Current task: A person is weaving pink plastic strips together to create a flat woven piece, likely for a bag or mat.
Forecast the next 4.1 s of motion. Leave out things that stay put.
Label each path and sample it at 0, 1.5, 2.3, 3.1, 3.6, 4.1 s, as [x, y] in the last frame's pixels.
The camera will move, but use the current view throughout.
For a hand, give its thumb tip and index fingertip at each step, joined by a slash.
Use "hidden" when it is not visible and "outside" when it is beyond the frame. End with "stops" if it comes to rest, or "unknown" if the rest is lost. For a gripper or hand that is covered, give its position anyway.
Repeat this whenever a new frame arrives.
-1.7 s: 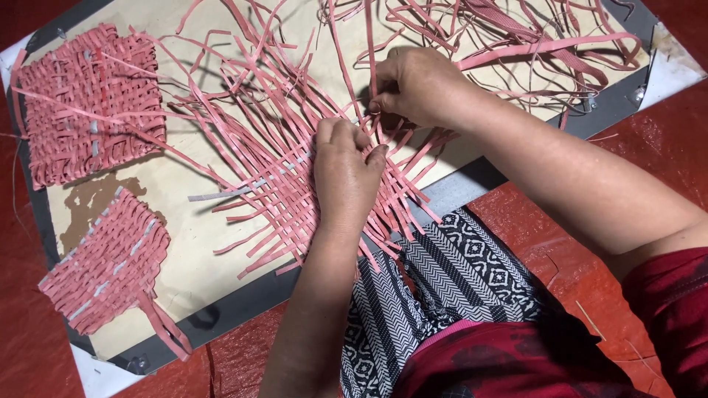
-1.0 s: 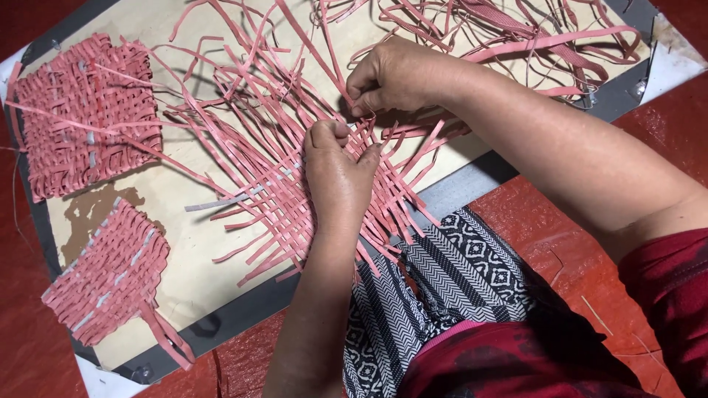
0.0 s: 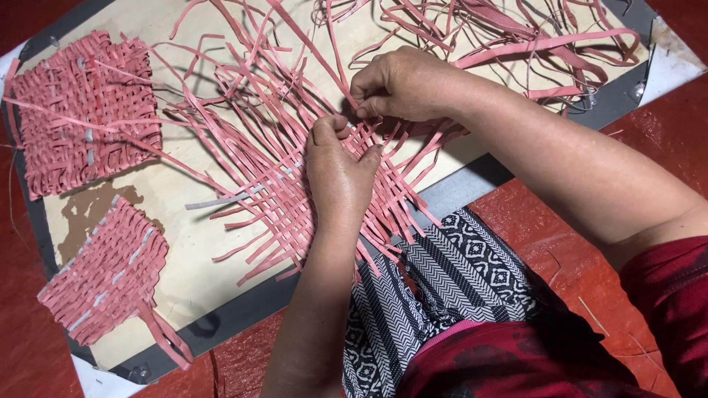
left hand: [379, 148]/[343, 125] [381, 149]/[361, 119] [382, 150]/[364, 120] [380, 151]/[374, 131] [374, 145]/[372, 138] [372, 144]/[368, 138]
right hand: [360, 116]/[360, 115] [387, 101]/[373, 104] [386, 105]/[396, 95] [346, 96]/[348, 84] [389, 101]/[389, 92] [373, 60]/[377, 62]

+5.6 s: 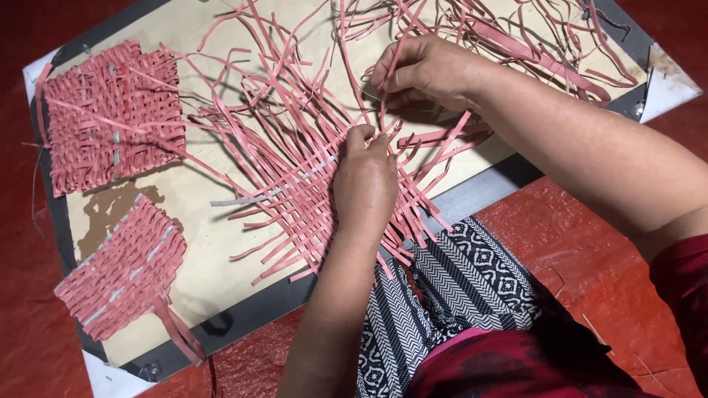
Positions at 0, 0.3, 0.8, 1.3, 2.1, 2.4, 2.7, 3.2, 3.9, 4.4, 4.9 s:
left hand: [391, 157]/[384, 137] [399, 154]/[384, 136] [371, 106]/[370, 128] [350, 110]/[359, 121] [403, 190]/[379, 150] [400, 190]/[380, 145] [399, 190]/[378, 148] [413, 204]/[388, 152] [413, 202]/[383, 149] [384, 205]/[359, 148] [354, 252]/[314, 200]
right hand: [385, 87]/[377, 81] [380, 95]/[378, 85] [381, 99]/[372, 91] [373, 113]/[380, 108] [386, 132]/[370, 114] [380, 136]/[360, 111] [380, 136]/[365, 107] [377, 136]/[354, 107] [374, 138]/[363, 130] [381, 121]/[360, 99] [407, 194]/[400, 179]

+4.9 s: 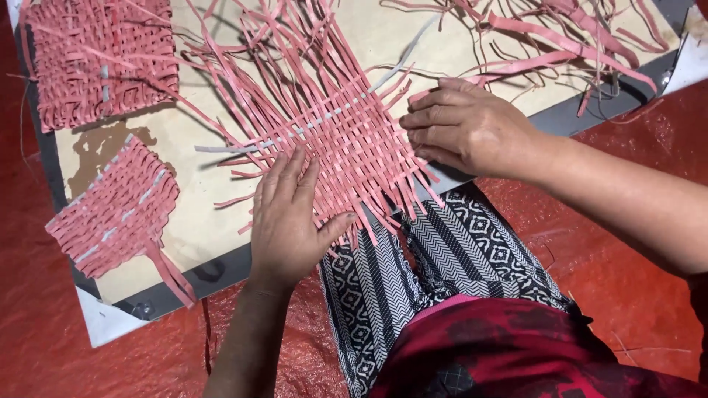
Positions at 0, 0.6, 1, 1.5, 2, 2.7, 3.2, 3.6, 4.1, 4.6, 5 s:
unfinished pink woven piece: [336, 155] [331, 156] [331, 157] [331, 154] [342, 156] [339, 147] [339, 142] [336, 138] stops
left hand: [353, 211]/[315, 155] [354, 197]/[315, 139] [355, 200]/[315, 139] [354, 202]/[319, 141] [434, 258]/[398, 181] [422, 209]/[408, 174] [427, 202]/[406, 170] [424, 198]/[403, 168] [423, 197]/[402, 167] [422, 200]/[402, 174] [425, 213]/[391, 154]
right hand: [413, 155]/[406, 138] [391, 128]/[379, 110] [387, 146]/[366, 113] [396, 182]/[364, 156] [453, 200]/[442, 188] [442, 185]/[434, 179] [421, 156]/[432, 151] [408, 155]/[413, 146] [414, 145]/[414, 143] [407, 144]/[412, 139] [411, 144]/[413, 137]

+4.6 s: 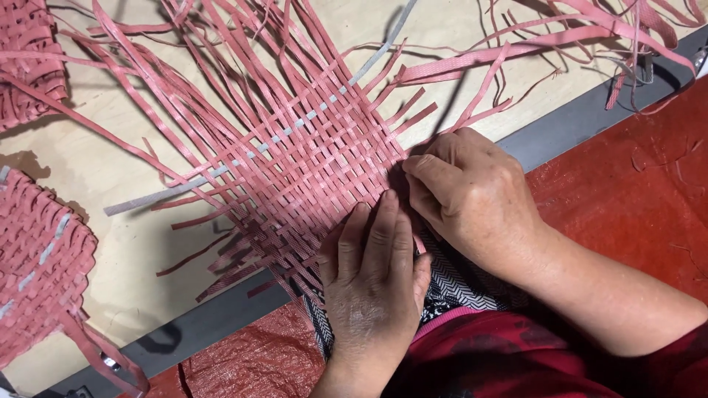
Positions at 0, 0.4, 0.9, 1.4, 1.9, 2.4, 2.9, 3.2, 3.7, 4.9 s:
unfinished pink woven piece: [306, 170] [308, 173] [309, 177] [308, 179] [309, 178] [313, 176] [315, 174] [314, 174] [315, 174] [320, 178]
left hand: [432, 248]/[402, 213] [443, 278]/[393, 202] [395, 209]/[386, 150] [395, 209]/[387, 151] [395, 209]/[385, 156] [405, 211]/[388, 156] [402, 211]/[380, 162] [407, 210]/[387, 162] [404, 213]/[387, 161] [402, 215]/[391, 163]
right hand: [405, 172]/[411, 165] [411, 171]/[412, 161] [405, 171]/[415, 167] [400, 171]/[413, 170] [403, 165]/[416, 160] [405, 169]/[412, 167] [414, 175]/[415, 162] [419, 160]/[417, 162] [415, 163]/[419, 161] [416, 169]/[425, 167]

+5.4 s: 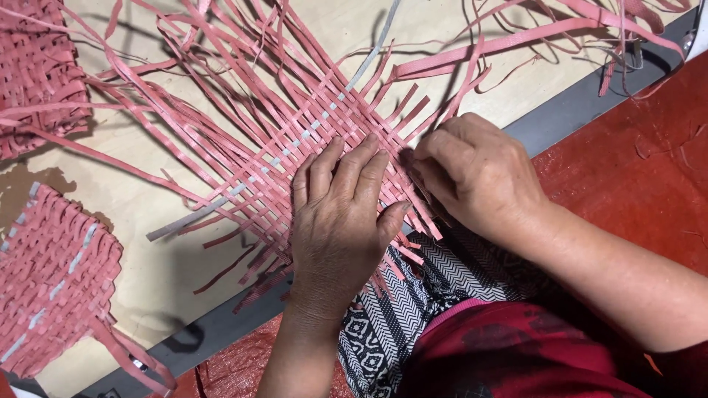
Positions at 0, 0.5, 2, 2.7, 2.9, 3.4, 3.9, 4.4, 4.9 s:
left hand: [402, 206]/[385, 153] [402, 207]/[383, 157] [407, 210]/[387, 158] [405, 208]/[388, 154] [405, 208]/[385, 153] [403, 210]/[386, 154] [404, 199]/[383, 153] [392, 158]/[386, 141] [392, 151]/[392, 146]
right hand: [409, 160]/[423, 154] [407, 147]/[420, 157] [413, 147]/[414, 156] [410, 166]/[417, 161] [409, 162]/[423, 166] [407, 169]/[422, 174] [414, 158]/[424, 151] [426, 167]/[427, 158] [429, 167]/[424, 161]

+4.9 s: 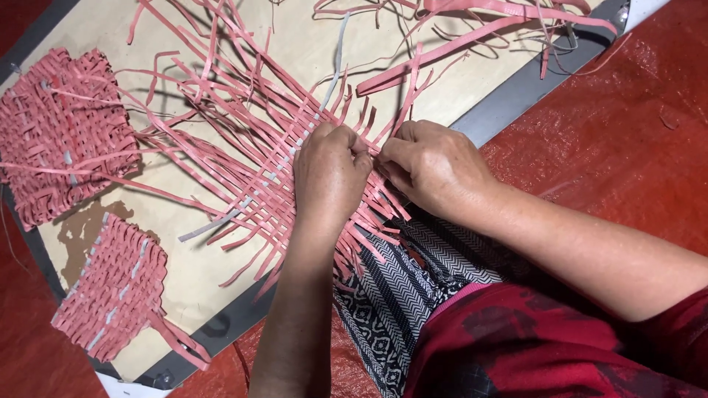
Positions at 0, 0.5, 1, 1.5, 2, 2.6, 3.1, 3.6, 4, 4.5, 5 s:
left hand: [363, 159]/[362, 155] [363, 160]/[365, 153] [364, 157]/[366, 149] [365, 156]/[365, 147] [363, 158]/[359, 128] [362, 164]/[368, 145] [361, 166]/[366, 148] [359, 167]/[365, 146] stops
right hand: [392, 168]/[385, 164] [392, 167]/[387, 165] [388, 160]/[389, 164] [383, 153]/[382, 156] [389, 145]/[389, 147] [383, 145]/[393, 153] [377, 149]/[383, 155] [375, 155]/[386, 157] [381, 147]/[383, 145] [392, 157]/[391, 157] [384, 153]/[393, 162]

